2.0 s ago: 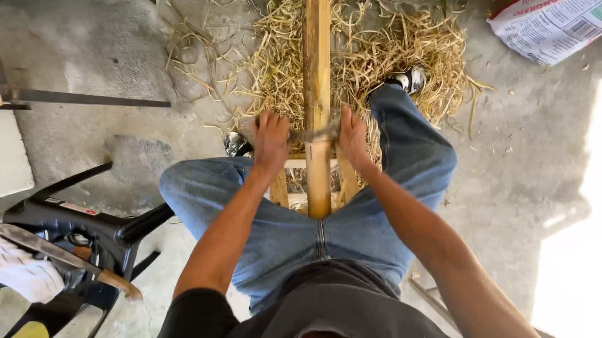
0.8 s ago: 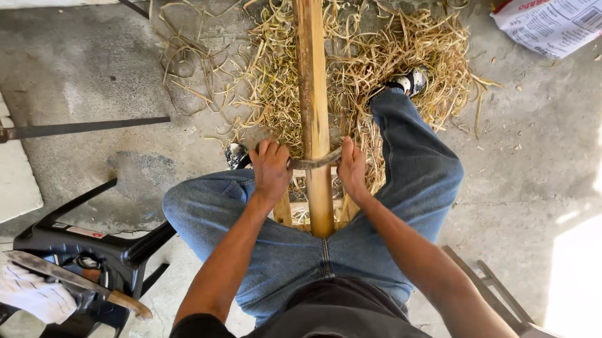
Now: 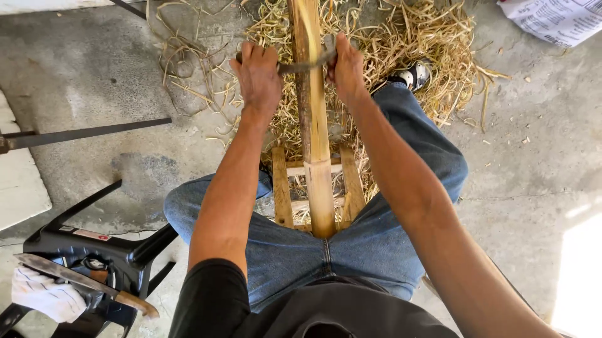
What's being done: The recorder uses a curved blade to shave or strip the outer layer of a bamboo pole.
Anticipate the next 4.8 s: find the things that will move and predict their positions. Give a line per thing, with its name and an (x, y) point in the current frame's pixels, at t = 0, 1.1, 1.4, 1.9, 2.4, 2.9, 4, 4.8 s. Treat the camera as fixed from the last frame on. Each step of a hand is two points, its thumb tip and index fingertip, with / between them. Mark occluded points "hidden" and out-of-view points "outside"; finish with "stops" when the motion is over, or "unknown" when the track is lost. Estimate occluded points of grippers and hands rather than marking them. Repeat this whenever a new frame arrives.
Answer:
curved metal blade: (299, 68) (302, 139) (296, 76) (299, 153) (293, 47) (300, 171) (299, 146) (297, 57)
left hand: (277, 74)/(276, 69) (285, 140)/(280, 132) (271, 69)/(270, 72) (285, 151)/(279, 150) (273, 47)/(268, 47) (285, 169)/(279, 165) (287, 146)/(281, 144) (277, 51)/(273, 45)
right hand: (341, 35)/(331, 56) (344, 116)/(335, 135) (341, 46)/(329, 63) (336, 123)/(329, 142) (338, 5)/(330, 29) (337, 142)/(333, 161) (330, 111)/(329, 123) (340, 18)/(337, 14)

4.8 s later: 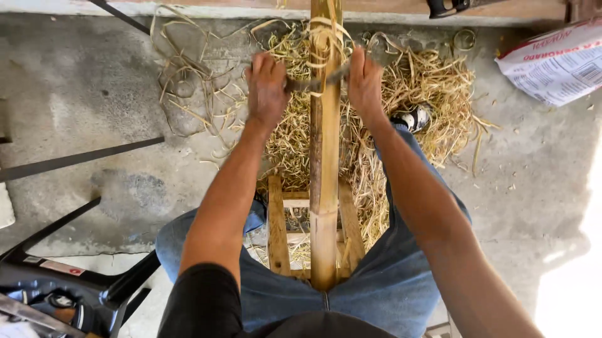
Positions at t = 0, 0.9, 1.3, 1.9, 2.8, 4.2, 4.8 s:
curved metal blade: (307, 84) (228, 117) (254, 154) (314, 204) (314, 170) (314, 195) (311, 161)
bamboo pole: (325, 143) (346, 95) (334, 130) (321, 135) stops
left hand: (288, 78)/(286, 73) (248, 147)/(242, 150) (263, 162)/(256, 170) (293, 199)/(294, 190) (290, 170)/(293, 164) (291, 196)/(295, 184) (287, 162)/(287, 156)
right hand: (351, 52)/(348, 48) (319, 171)/(345, 152) (316, 193)/(336, 170) (348, 188)/(340, 201) (350, 155)/(344, 167) (346, 179)/(342, 190) (344, 142)/(340, 156)

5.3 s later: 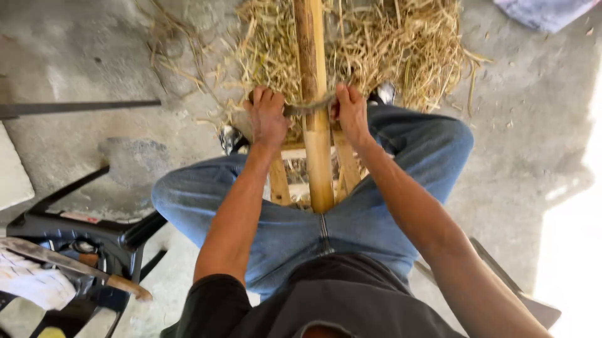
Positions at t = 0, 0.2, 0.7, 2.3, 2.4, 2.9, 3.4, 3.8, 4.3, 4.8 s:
curved metal blade: (305, 109) (303, 126) (303, 137) hidden (294, 45) (295, 47) (297, 105) (295, 72) (289, 28) (304, 135)
left hand: (288, 117)/(282, 105) (287, 132)/(283, 120) (282, 141)/(281, 132) unknown
right hand: (340, 83)/(336, 101) (340, 102)/(334, 119) (338, 113)/(335, 128) (340, 20)/(329, 8) (342, 39)/(330, 32) (339, 38)/(332, 44) (345, 80)/(331, 99) (337, 44)/(328, 61) (326, 25)/(323, 27) (342, 104)/(335, 125)

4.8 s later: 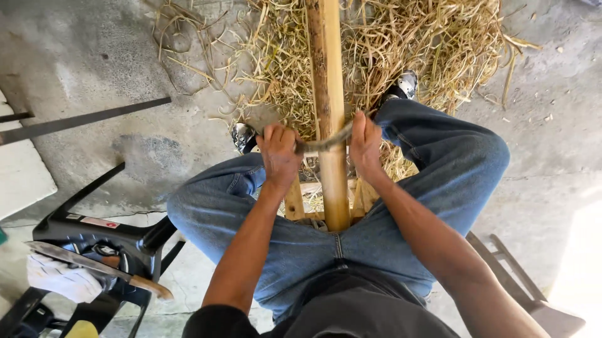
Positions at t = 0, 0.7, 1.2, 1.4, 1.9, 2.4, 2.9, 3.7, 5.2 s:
curved metal blade: (318, 146) (314, 109) (311, 78) (305, 0) (315, 114) (310, 64) outside (288, 106) (334, 139)
bamboo pole: (329, 101) (329, 101) (329, 101) (329, 101) (329, 101) (329, 101) (329, 101) (350, 99) (339, 101)
left hand: (299, 135)/(295, 138) (299, 116)/(291, 113) (291, 71)/(285, 79) (283, 15)/(281, 7) (296, 105)/(288, 108) (284, 51)/(281, 52) outside (286, 131)/(279, 141) (308, 137)/(309, 134)
right hand: (359, 111)/(352, 133) (359, 75)/(351, 86) (360, 39)/(352, 54) outside (363, 84)/(355, 109) (362, 30)/(352, 53) outside (335, 172)/(344, 148) (381, 98)/(366, 124)

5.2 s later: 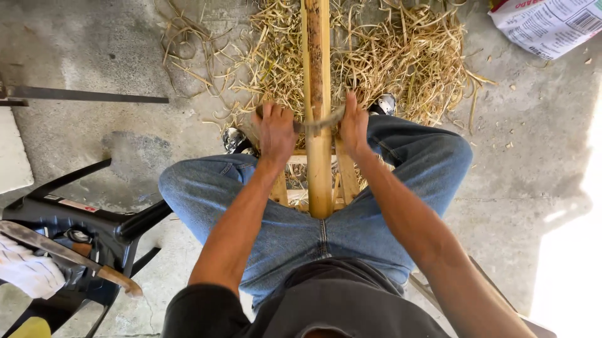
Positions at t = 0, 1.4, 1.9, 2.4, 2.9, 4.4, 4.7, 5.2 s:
curved metal blade: (312, 126) (309, 102) (309, 77) (315, 141) (312, 122) (314, 124) (307, 21) (315, 119)
left hand: (289, 123)/(289, 119) (283, 96)/(285, 91) (288, 74)/(287, 75) (300, 129)/(296, 128) (296, 118)/(293, 117) (299, 116)/(294, 114) (284, 25)/(286, 23) (303, 109)/(295, 108)
right hand: (353, 92)/(341, 115) (355, 67)/(351, 93) (355, 47)/(343, 67) (357, 118)/(345, 137) (355, 98)/(343, 118) (355, 94)/(346, 115) outside/(348, 2) (361, 93)/(348, 112)

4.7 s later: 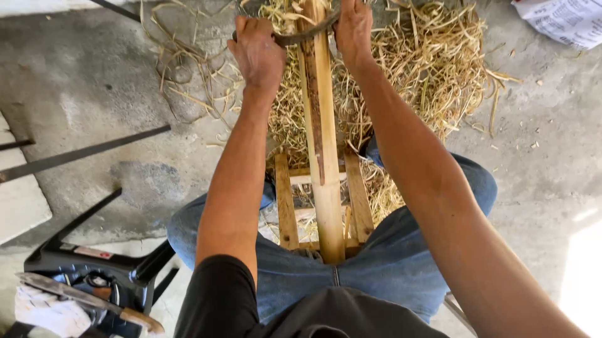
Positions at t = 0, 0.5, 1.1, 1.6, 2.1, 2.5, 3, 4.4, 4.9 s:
curved metal blade: (297, 38) (312, 144) (317, 154) (301, 0) (314, 136) (302, 18) (302, 113) (211, 122) (208, 117)
bamboo pole: (322, 126) (322, 126) (322, 126) (322, 126) (322, 126) (322, 126) (322, 126) (326, 65) (334, 73)
left hand: (272, 48)/(274, 47) (299, 135)/(289, 136) (301, 141)/(295, 140) (272, 12)/(268, 18) (294, 125)/(290, 125) (271, 13)/(271, 16) (284, 104)/(279, 100) (218, 157)/(205, 157) (216, 147)/(204, 148)
right hand: (343, 8)/(340, 11) (358, 112)/(346, 133) (363, 120)/(349, 140) (348, 4)/(337, 25) (361, 113)/(346, 131) (351, 1)/(335, 21) (354, 92)/(339, 110) (313, 109)/(340, 96) (321, 136)/(348, 119)

